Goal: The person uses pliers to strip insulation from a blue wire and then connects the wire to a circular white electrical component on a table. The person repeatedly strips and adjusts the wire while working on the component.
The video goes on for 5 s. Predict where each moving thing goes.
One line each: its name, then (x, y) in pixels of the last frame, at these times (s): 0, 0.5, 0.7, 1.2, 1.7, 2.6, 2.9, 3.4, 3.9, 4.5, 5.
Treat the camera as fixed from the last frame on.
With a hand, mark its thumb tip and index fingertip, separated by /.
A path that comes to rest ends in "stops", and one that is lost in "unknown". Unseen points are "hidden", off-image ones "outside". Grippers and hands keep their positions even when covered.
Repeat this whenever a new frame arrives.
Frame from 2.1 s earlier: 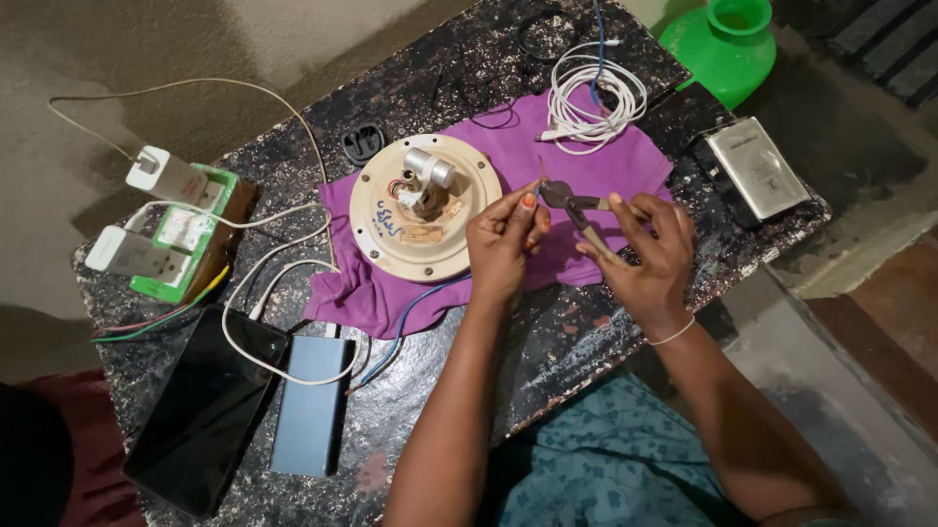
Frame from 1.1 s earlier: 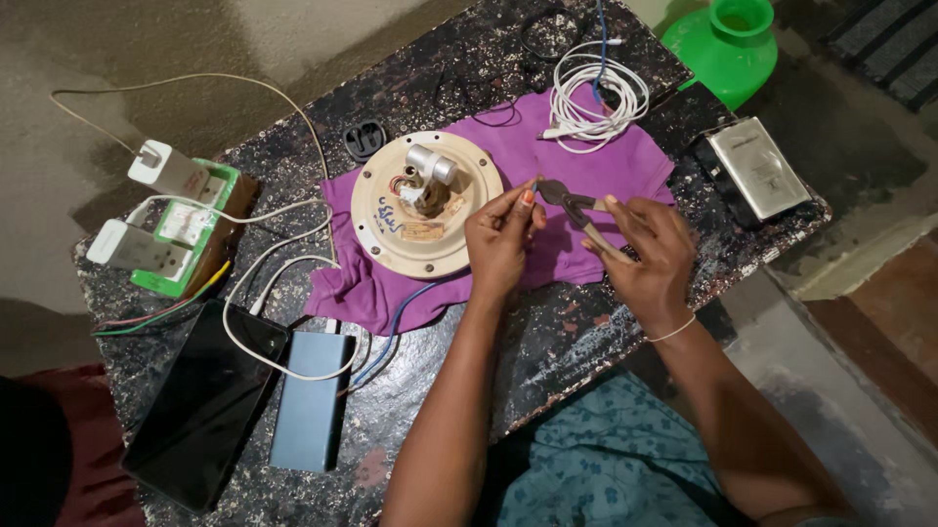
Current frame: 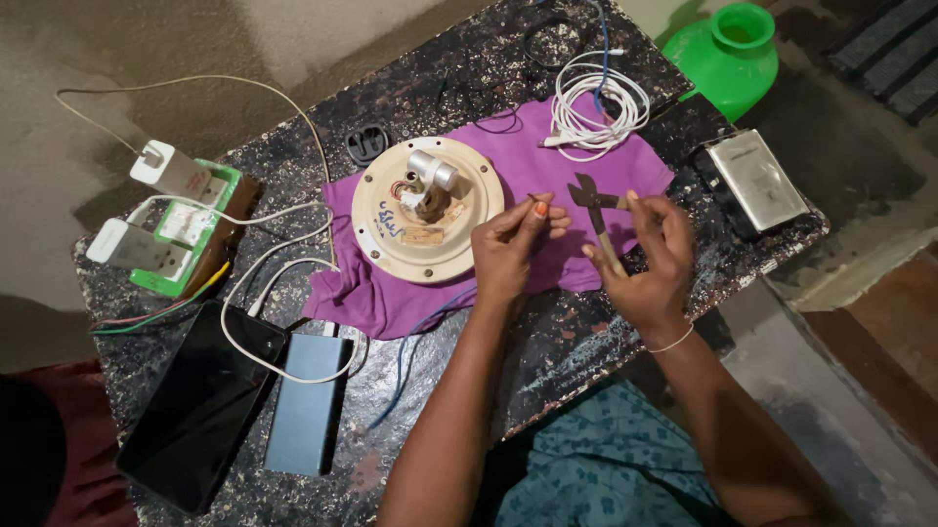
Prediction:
cutting pliers with tan handles: (598, 209) (583, 220) (580, 220) (577, 220) (579, 219) (577, 220) (616, 195) (610, 192) (613, 201) stops
blue wire: (435, 315) (457, 310) (453, 309) (442, 311) (443, 310) (442, 310) (439, 310) (418, 307) (289, 420) (384, 196) (381, 204)
left hand: (540, 207)/(550, 195) (538, 205)/(539, 189) (541, 206)/(542, 190) (548, 214)/(551, 196) (551, 213)/(551, 195) (549, 214)/(552, 196) (543, 210)/(548, 197) (526, 197)/(530, 181) outside (244, 254)/(252, 238) (257, 257)/(269, 244)
right hand: (585, 245)/(628, 193) (577, 250)/(614, 198) (573, 252)/(611, 198) (573, 253)/(608, 199) (574, 254)/(610, 198) (576, 252)/(608, 198) (590, 239)/(649, 179) (595, 245)/(644, 188) (588, 244)/(623, 193) (501, 117)/(498, 95) (469, 150)/(460, 135)

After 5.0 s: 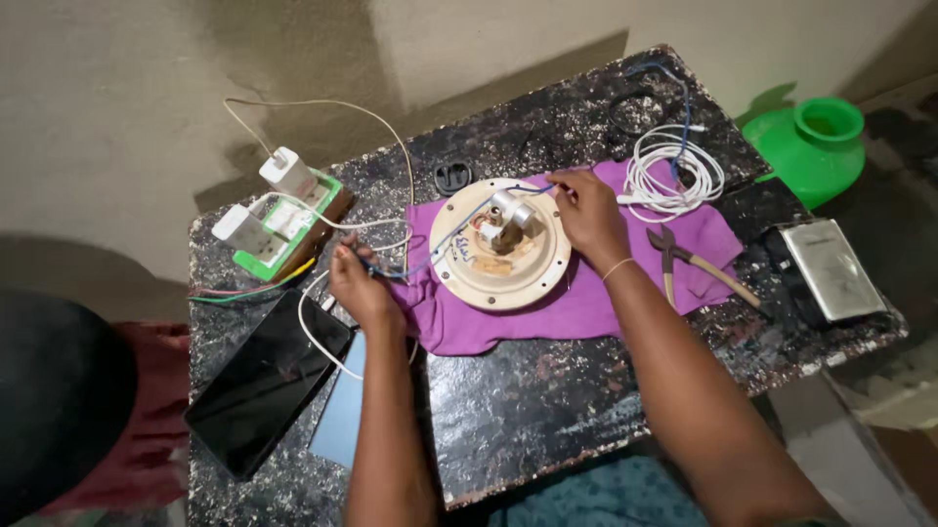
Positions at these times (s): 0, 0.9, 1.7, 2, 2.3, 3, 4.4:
blue wire: (463, 222) (519, 188) (503, 182) (509, 175) (735, 98) (778, 72) (749, 147)
left hand: (345, 250)/(357, 241) (368, 228)/(367, 216) (360, 227)/(339, 211) (356, 222)/(338, 204) (411, 231)/(385, 186) (448, 241)/(459, 231) outside
right hand: (554, 186)/(547, 172) (609, 150)/(677, 129) (647, 136)/(656, 128) (655, 135)/(663, 134) (776, 137)/(773, 131) (794, 127)/(796, 114) (688, 138)/(712, 125)

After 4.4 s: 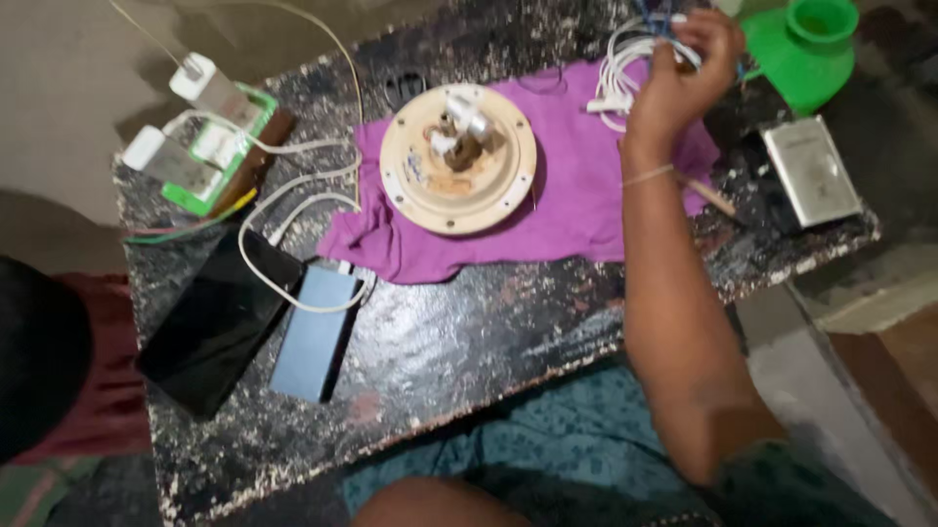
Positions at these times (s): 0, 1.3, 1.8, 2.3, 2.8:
blue wire: (725, 51) (682, 49) stops
left hand: (586, 479)/(593, 457) (603, 463)/(626, 451) (387, 128)/(403, 131) (444, 175)/(417, 140) (439, 166)/(423, 134)
right hand: (659, 42)/(685, 25) (518, 177)/(513, 112) (531, 170)/(533, 152) (552, 118)/(561, 97) (637, 59)/(642, 39)

